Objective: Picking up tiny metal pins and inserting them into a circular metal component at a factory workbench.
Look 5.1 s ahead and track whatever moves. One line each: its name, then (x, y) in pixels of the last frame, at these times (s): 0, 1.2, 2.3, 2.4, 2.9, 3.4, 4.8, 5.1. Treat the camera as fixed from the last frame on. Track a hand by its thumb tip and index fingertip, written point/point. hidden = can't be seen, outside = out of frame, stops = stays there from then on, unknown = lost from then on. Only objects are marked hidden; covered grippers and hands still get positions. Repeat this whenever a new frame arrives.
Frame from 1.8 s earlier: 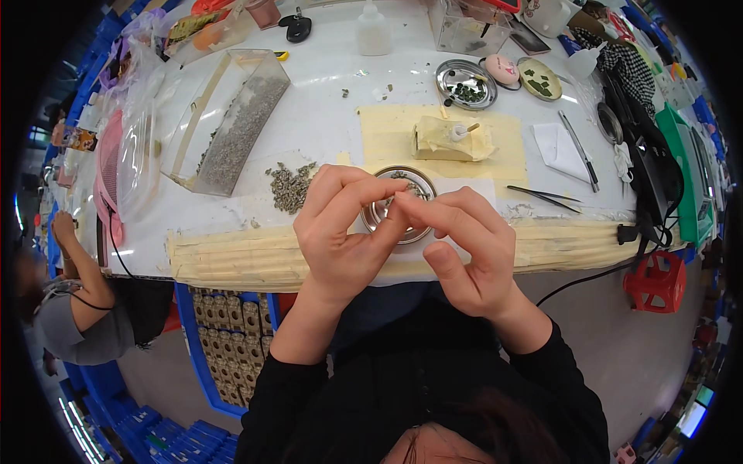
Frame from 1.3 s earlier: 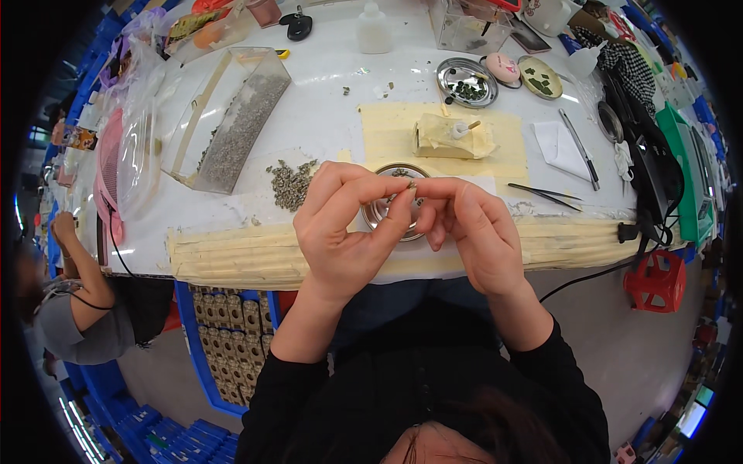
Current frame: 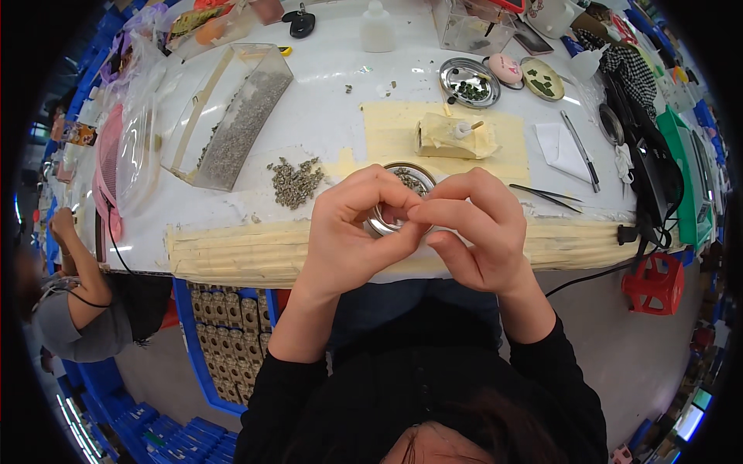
small metal jewelry piece with green stone: hidden (408, 183) (408, 187) (409, 186) (411, 182) (419, 192) (417, 187) (431, 202)
left hand: (420, 225)/(420, 212) (402, 193)/(398, 180) (401, 193)/(400, 180) (402, 192)/(399, 181) (401, 193)/(399, 181) (409, 196)/(406, 185) (406, 197)/(407, 184) (417, 208)/(423, 196)
right hand: (418, 234)/(418, 215) (432, 215)/(420, 175) (440, 235)/(416, 191) (432, 229)/(416, 183) (467, 196)/(413, 177) (446, 221)/(423, 191) (465, 183)/(410, 182) (442, 199)/(426, 194)

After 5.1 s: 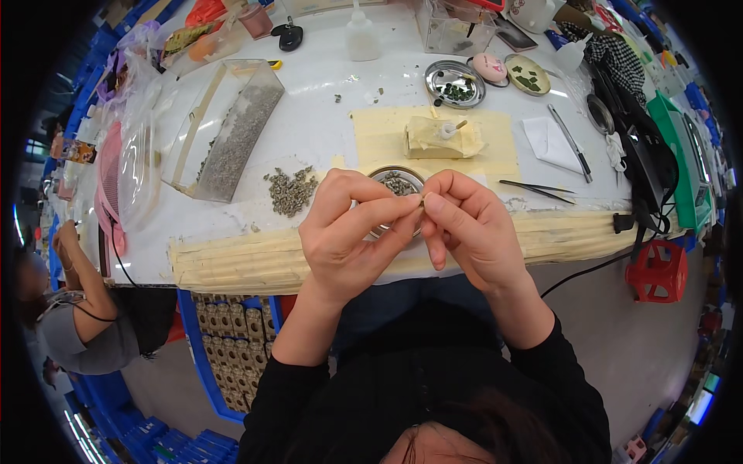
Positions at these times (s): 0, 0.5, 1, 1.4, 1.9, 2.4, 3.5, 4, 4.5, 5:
small metal jewelry piece with green stone: (421, 202) (421, 195) (425, 189) (424, 185) (419, 183) (419, 187) stops
thin wooden glue applicator stick: (460, 125) (460, 125) (460, 125) (460, 125) (460, 125) (460, 125) (464, 168) (450, 171) (447, 173) (483, 154)
left hand: (409, 209)/(413, 196) (408, 200)/(410, 191) (413, 201)/(414, 191) (415, 192)/(414, 187) (409, 196)/(406, 184) (408, 196)/(405, 185) (401, 194)/(397, 183) stops
right hand: (431, 198)/(416, 195) (428, 191)/(423, 187) (435, 182)/(424, 166) (431, 186)/(436, 161) (429, 181)/(424, 156) (435, 179)/(439, 154) (485, 162)/(470, 157) (476, 161)/(461, 164) (467, 167)/(461, 163) (508, 145)/(490, 145)

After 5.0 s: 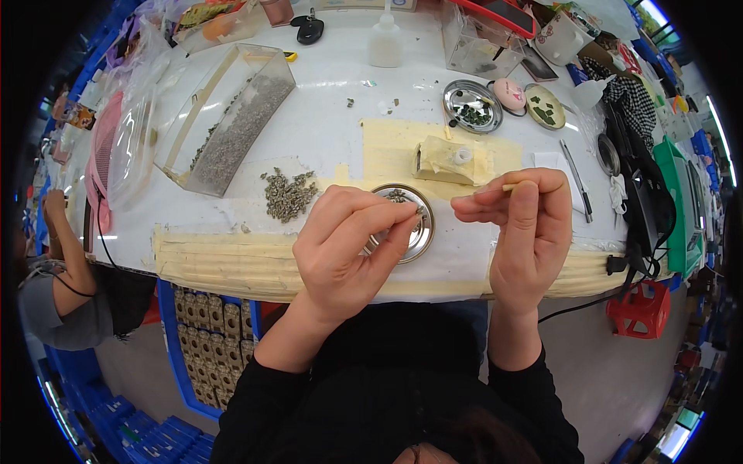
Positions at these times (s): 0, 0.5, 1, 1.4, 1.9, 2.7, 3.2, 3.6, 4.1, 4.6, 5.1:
thin wooden glue applicator stick: (499, 189) (494, 149) (476, 154) stops
right hand: (525, 184)/(506, 180) (505, 147)/(511, 147) (460, 201)/(465, 180) (427, 228)/(414, 209) (423, 235)/(420, 214) (430, 231)/(434, 209) (424, 235)/(417, 211) (429, 239)/(433, 216) (422, 235)/(421, 213) (424, 233)/(425, 210) (418, 246)/(422, 212)

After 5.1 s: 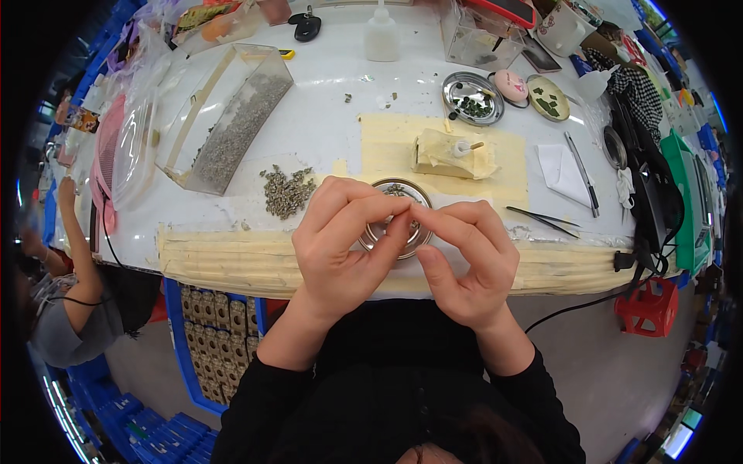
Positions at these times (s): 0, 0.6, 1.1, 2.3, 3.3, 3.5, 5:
small metal jewelry piece with green stone: (411, 208) (422, 213) (418, 213) (431, 220) (425, 215) stops
left hand: (401, 215)/(403, 203) (406, 220)/(410, 208) (400, 218)/(405, 204) (419, 227)/(423, 212) (408, 222)/(411, 209) (409, 222)/(414, 209) (412, 225)/(417, 212)
right hand: (417, 242)/(420, 207) (433, 234)/(423, 204) (419, 242)/(417, 206) (436, 224)/(437, 215) (435, 229)/(428, 206) (434, 231)/(430, 207) (432, 229)/(432, 217)

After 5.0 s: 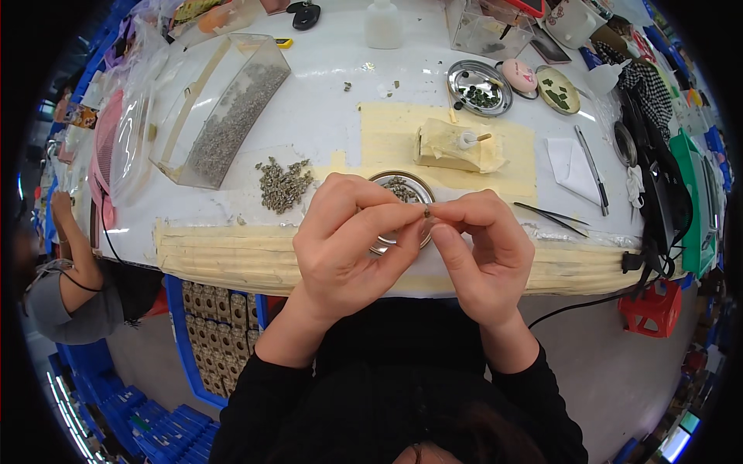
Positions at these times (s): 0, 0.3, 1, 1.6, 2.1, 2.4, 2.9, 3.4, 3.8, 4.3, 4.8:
right hand: (434, 226)/(435, 213) (437, 223)/(434, 209) (438, 220)/(438, 211) (438, 226)/(434, 206) (438, 224)/(425, 206) (444, 225)/(431, 209) (444, 226)/(432, 204) (443, 223)/(435, 209) (447, 225)/(434, 206) (441, 222)/(424, 211) (460, 216)/(434, 206)

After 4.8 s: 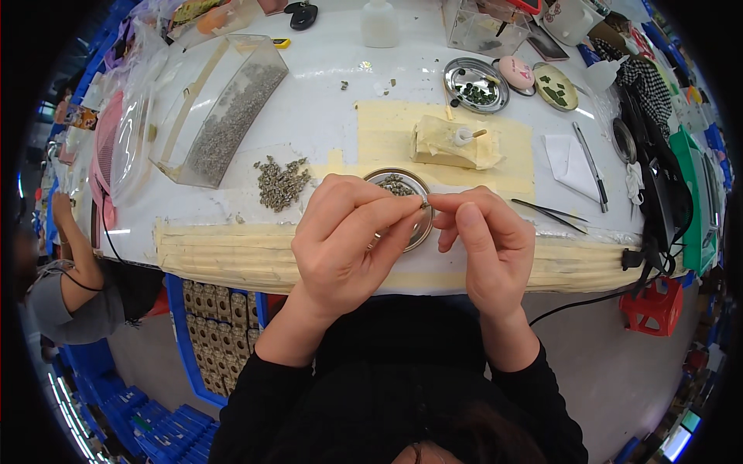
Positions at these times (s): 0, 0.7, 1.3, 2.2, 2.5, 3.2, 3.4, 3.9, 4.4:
small metal jewelry piece with green stone: (424, 205) (421, 206) (436, 215) (435, 214) (424, 204) (424, 203) (423, 203) (431, 210) (425, 208)
left hand: (410, 212)/(414, 198) (408, 213)/(411, 199) (412, 228)/(425, 206) (414, 225)/(425, 204) (412, 214)/(415, 197) (410, 208)/(413, 194) (409, 209)/(413, 195) (413, 220)/(420, 200) (412, 216)/(416, 200)
right hand: (456, 212)/(431, 203) (442, 224)/(429, 208) (442, 216)/(422, 210) (441, 221)/(440, 209) (437, 222)/(430, 198) (436, 225)/(430, 206) stops

